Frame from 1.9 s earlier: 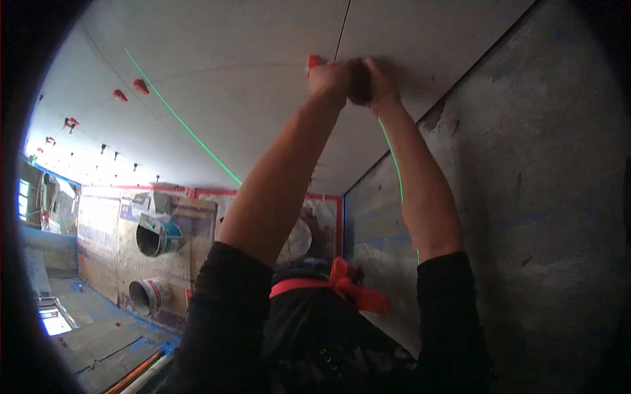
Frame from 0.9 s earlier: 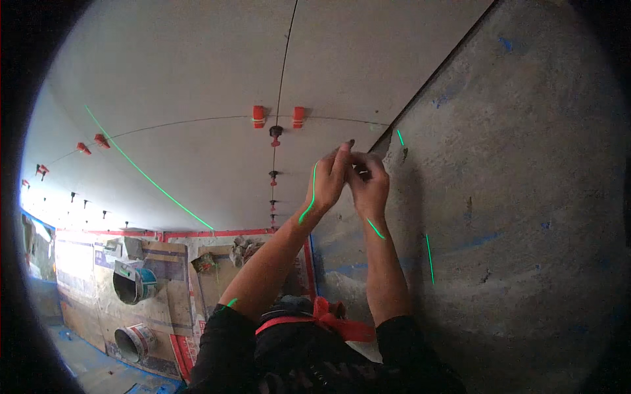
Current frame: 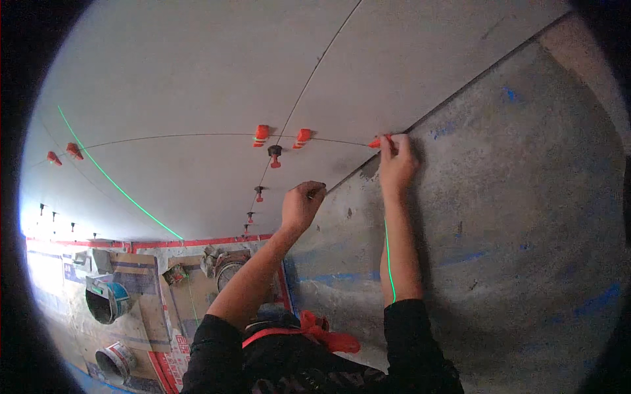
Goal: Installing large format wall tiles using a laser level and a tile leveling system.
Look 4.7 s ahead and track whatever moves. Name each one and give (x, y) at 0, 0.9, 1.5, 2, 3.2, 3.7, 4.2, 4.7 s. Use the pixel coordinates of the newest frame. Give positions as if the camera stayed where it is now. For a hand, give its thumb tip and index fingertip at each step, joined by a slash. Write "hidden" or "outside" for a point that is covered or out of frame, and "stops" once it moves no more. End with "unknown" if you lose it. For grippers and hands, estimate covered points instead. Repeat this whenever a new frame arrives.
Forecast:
left hand: (324, 190)/(322, 186) (384, 139)/(369, 149) (378, 138)/(366, 144) (377, 138)/(366, 139) (209, 336)/(207, 333) (196, 336)/(197, 340) (211, 368)/(210, 372) (188, 381)/(190, 383)
right hand: (383, 138)/(390, 138) (394, 137)/(379, 141) (384, 134)/(368, 128) (385, 133)/(372, 126) (358, 165)/(366, 151) (296, 256)/(293, 263) (255, 276)/(253, 273) (196, 307)/(198, 306)

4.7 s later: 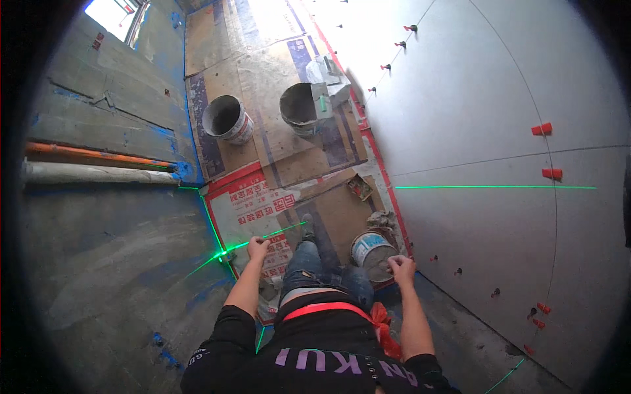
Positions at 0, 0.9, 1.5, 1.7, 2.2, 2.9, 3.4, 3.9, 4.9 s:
left hand: (268, 240)/(265, 240) (412, 135)/(408, 134) (391, 45)/(388, 49) (397, 26)/(391, 28) (400, 31)/(397, 32) (401, 28)/(399, 33) (400, 33)/(397, 39) (403, 28)/(397, 31) (397, 31)/(397, 36)
right hand: (390, 259)/(389, 259) (462, 187)/(455, 187) (417, 71)/(408, 70) (409, 33)/(401, 34) (406, 30)/(400, 34) (403, 47)/(397, 52) (390, 67)/(386, 72) (382, 75)/(377, 80) (362, 78)/(359, 84)

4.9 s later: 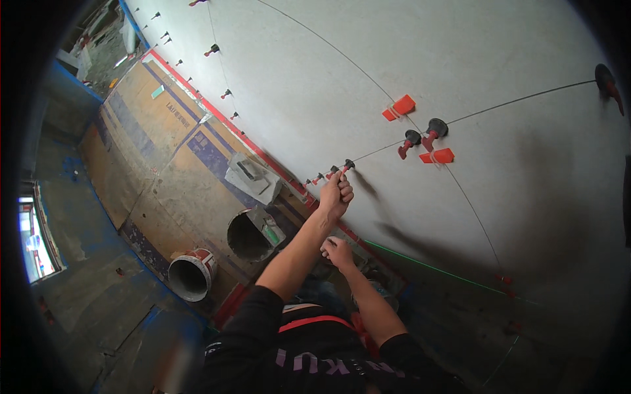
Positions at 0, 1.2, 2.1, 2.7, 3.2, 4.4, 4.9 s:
black and red screw tile leveler: (347, 165) (346, 168) (393, 249) (434, 333) hidden (497, 353) (522, 332)
left hand: (340, 172)/(343, 183) (341, 169)/(341, 178) (374, 246)/(372, 257) (425, 327)/(416, 330) (431, 336)/(427, 336) (473, 332)/(473, 324) (425, 314)/(422, 314)
right hand: (323, 242)/(322, 244) (348, 255)/(345, 259) (396, 255)/(396, 243) (432, 332)/(433, 328) (424, 352)/(422, 352) (492, 355)/(493, 353) (518, 336)/(519, 334)

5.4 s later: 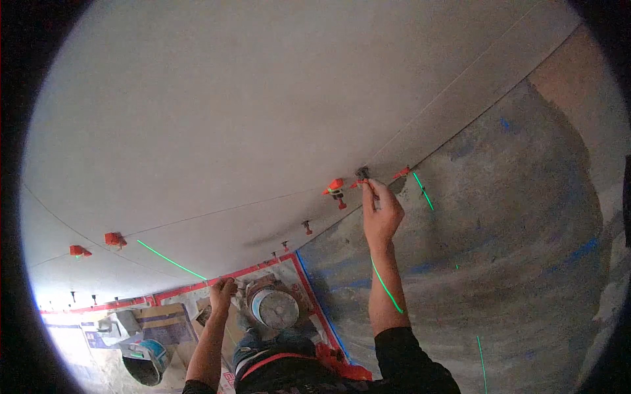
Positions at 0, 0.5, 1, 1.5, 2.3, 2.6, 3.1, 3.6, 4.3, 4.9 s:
black and red screw tile leveler: (363, 174) (357, 173) (354, 171) (360, 168) (354, 168) (362, 169) (357, 171) (358, 176) (352, 170) (349, 165)
left hand: (231, 280)/(234, 282) (307, 248)/(308, 242) (358, 180)/(356, 190) (365, 181)/(368, 193) (360, 183)/(364, 190) (366, 181)/(368, 187) (366, 187)/(371, 190) (375, 188)/(380, 194) (365, 193)/(372, 200) (188, 353)/(189, 347)
right hand: (366, 185)/(372, 179) (367, 181)/(363, 177) (367, 175)/(369, 173) (363, 168)/(362, 174) (353, 170)/(364, 171) (364, 164)/(360, 170) (354, 175)/(366, 172) (362, 175)/(373, 174) (350, 174)/(366, 172) (263, 301)/(261, 299)

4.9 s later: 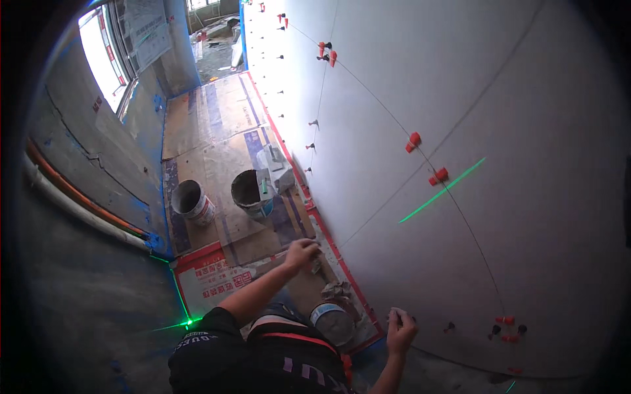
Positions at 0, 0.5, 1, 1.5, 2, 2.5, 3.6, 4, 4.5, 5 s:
black and red screw tile leveler: (323, 57) (323, 57) (324, 53) (330, 54) (322, 69) (292, 191) (393, 392) (451, 392) (449, 382) (483, 393)
left hand: (318, 245)/(322, 246) (304, 145)/(307, 151) (328, 66)/(328, 72) (323, 65)/(321, 66) (317, 84)/(312, 85) (284, 197)/(277, 202) (397, 384)/(395, 384) (463, 360)/(468, 358) unknown
right hand: (397, 311)/(395, 310) (348, 148)/(339, 149) (337, 65)/(328, 60) (332, 66)/(325, 69) (306, 135)/(301, 141) (293, 200)/(292, 205) (383, 388)/(386, 388) (441, 392)/(437, 393) (437, 381)/(434, 382) (472, 390)/(469, 390)

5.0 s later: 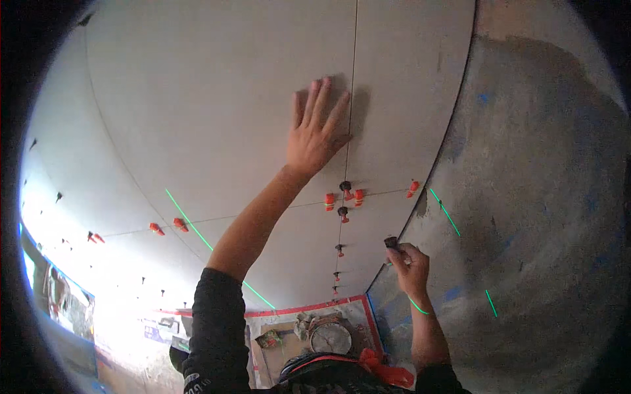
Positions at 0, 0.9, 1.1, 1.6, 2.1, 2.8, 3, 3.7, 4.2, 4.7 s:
black and red screw tile leveler: (392, 243) (412, 144) (405, 13) outside (461, 117) (416, 124) (423, 29) outside outside outside
left hand: (348, 140)/(347, 96) (365, 137)/(371, 112) (363, 90)/(367, 52) (357, 85)/(357, 53) (377, 116)/(384, 108) (410, 124)/(414, 98) (399, 33)/outside (376, 28)/(390, 4) (382, 50)/(382, 37) (348, 19)/(344, 4)
right hand: (390, 251)/(391, 253) (419, 154)/(422, 157) (418, 16)/(422, 34) outside (453, 157)/(460, 143) (426, 129)/(423, 134) (443, 25)/(439, 34) outside outside outside

